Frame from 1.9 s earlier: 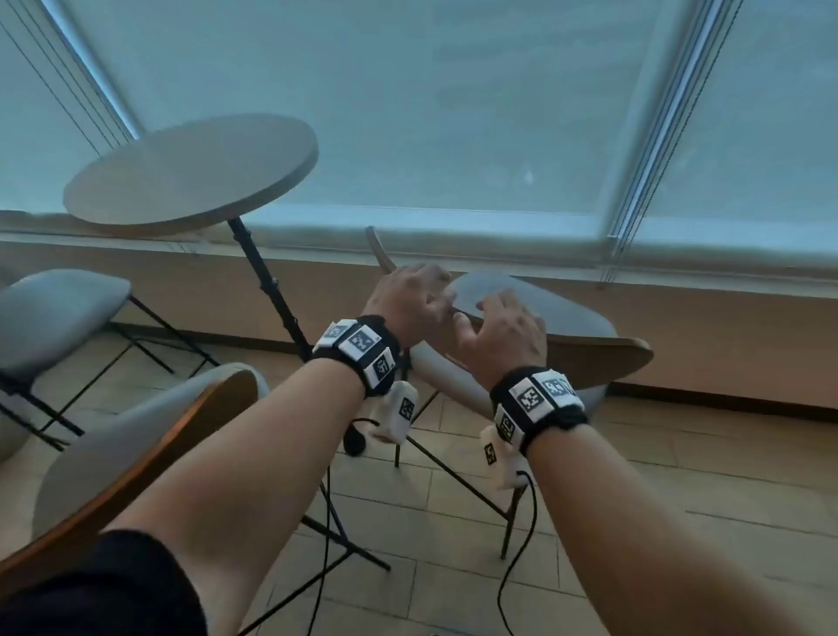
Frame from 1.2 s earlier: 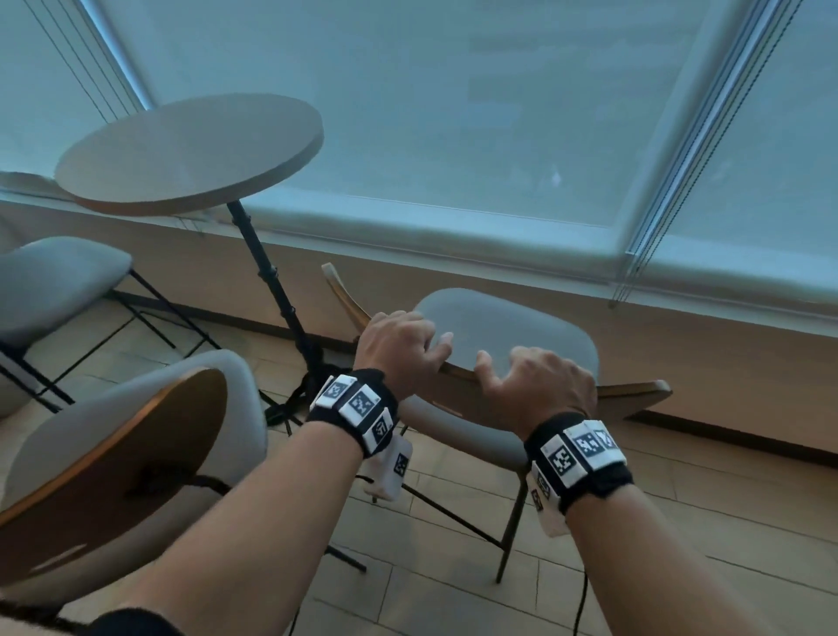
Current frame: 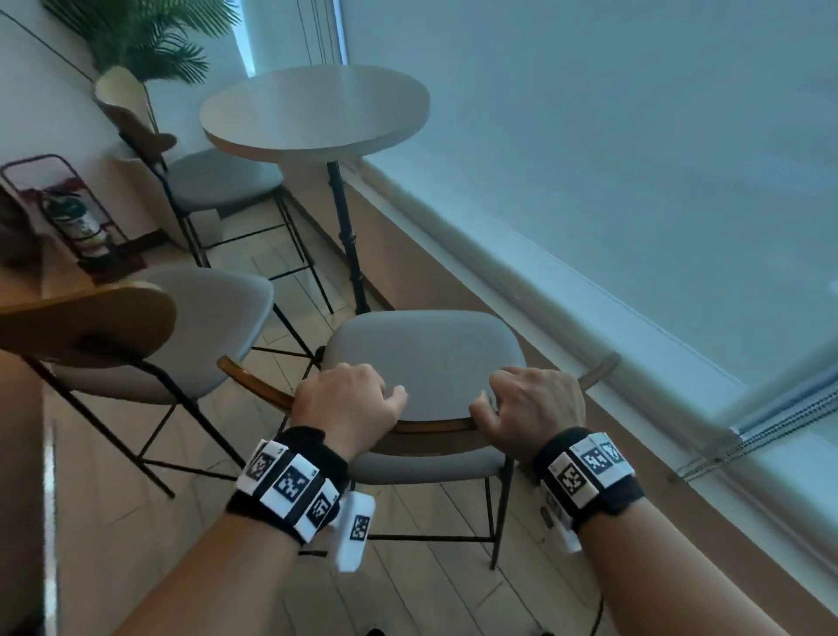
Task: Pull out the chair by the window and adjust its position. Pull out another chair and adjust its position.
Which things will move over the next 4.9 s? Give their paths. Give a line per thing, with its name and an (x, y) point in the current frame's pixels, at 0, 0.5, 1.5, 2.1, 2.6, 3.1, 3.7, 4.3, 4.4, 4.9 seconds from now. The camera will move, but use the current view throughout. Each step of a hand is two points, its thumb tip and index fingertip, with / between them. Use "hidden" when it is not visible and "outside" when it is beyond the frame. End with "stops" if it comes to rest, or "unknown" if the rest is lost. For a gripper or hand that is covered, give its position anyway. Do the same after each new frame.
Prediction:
grey bar chair with wooden backrest: (426, 409) (434, 394) (444, 361) (440, 361) (432, 356) stops
grey bar chair with wooden backrest: (151, 338) (151, 338) (151, 338) (151, 338) (151, 338) (151, 338) (152, 326) (151, 312) stops
left hand: (399, 378)/(368, 416) (455, 360)/(439, 405) (489, 305)/(488, 344) (515, 370)/(495, 351) unknown
right hand: (480, 385)/(511, 414) (531, 357)/(569, 373) (556, 290)/(579, 297) (565, 306)/(563, 277) unknown

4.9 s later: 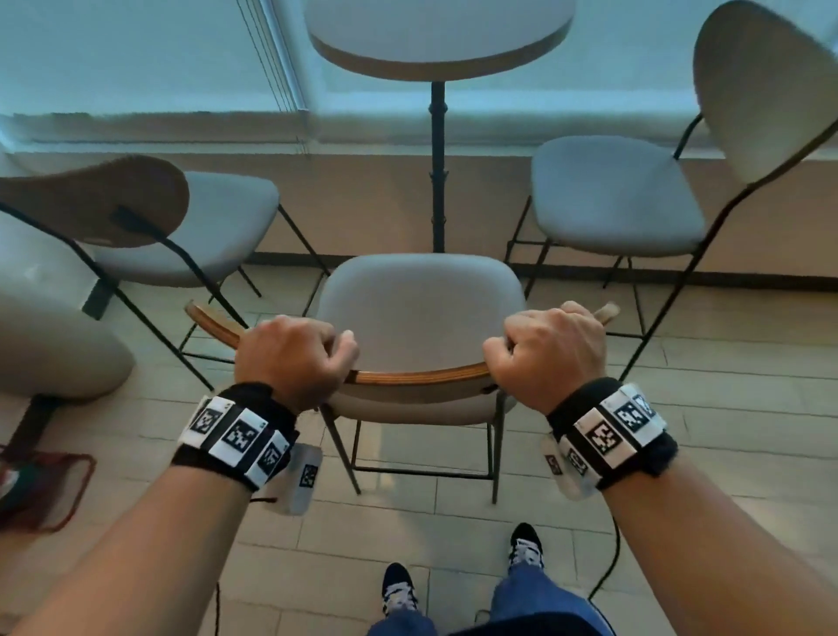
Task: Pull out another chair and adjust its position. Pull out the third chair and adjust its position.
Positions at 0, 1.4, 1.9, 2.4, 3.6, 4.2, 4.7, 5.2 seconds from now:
grey bar chair with wooden backrest: (419, 351) (415, 331) stops
grey bar chair with wooden backrest: (177, 229) (177, 229) (177, 229) (177, 229) (178, 217) (188, 208) (204, 202) (210, 191)
left hand: (347, 328)/(325, 370) (312, 477)/(308, 431) unknown
right hand: (504, 332)/(527, 362) (489, 446)/(493, 401) unknown

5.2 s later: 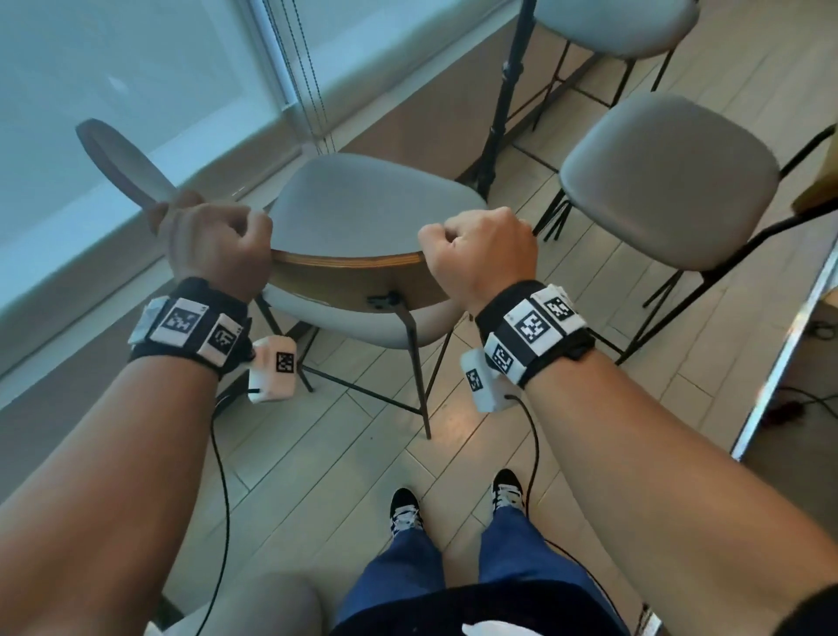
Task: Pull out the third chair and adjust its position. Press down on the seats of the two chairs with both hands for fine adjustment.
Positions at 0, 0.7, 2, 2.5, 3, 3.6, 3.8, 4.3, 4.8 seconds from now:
grey bar chair with wooden backrest: (367, 249) (370, 239) (376, 215) (385, 223) (385, 223) (389, 224) (384, 228) (367, 212) (368, 216)
left hand: (250, 206)/(257, 249) (286, 198)/(288, 238) (317, 176)/(309, 209) (389, 419)/(380, 399) (507, 443)/(509, 447) (510, 218)/(484, 193) (512, 217)/(475, 198) (491, 226)/(461, 198) (487, 226)/(460, 199)
right hand: (438, 225)/(460, 264) (403, 214)/(423, 256) (378, 190)/(416, 219) (591, 415)/(602, 430) (681, 434)/(681, 442) (596, 205)/(606, 179) (588, 205)/(609, 176) (593, 216)/(611, 179) (592, 227)/(606, 191)

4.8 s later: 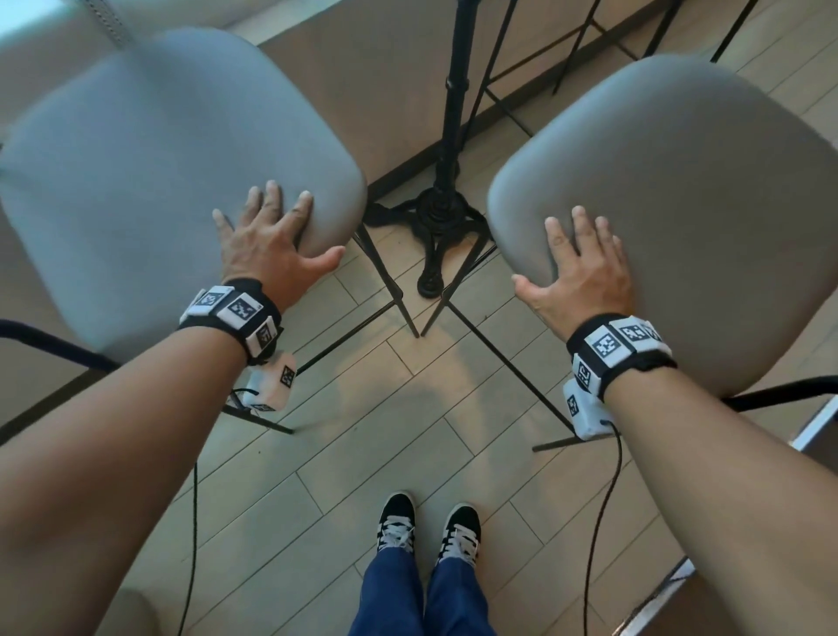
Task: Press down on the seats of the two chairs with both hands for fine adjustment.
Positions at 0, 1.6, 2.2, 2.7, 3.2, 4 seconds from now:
grey bar chair with wooden backrest: (674, 223) (671, 251) stops

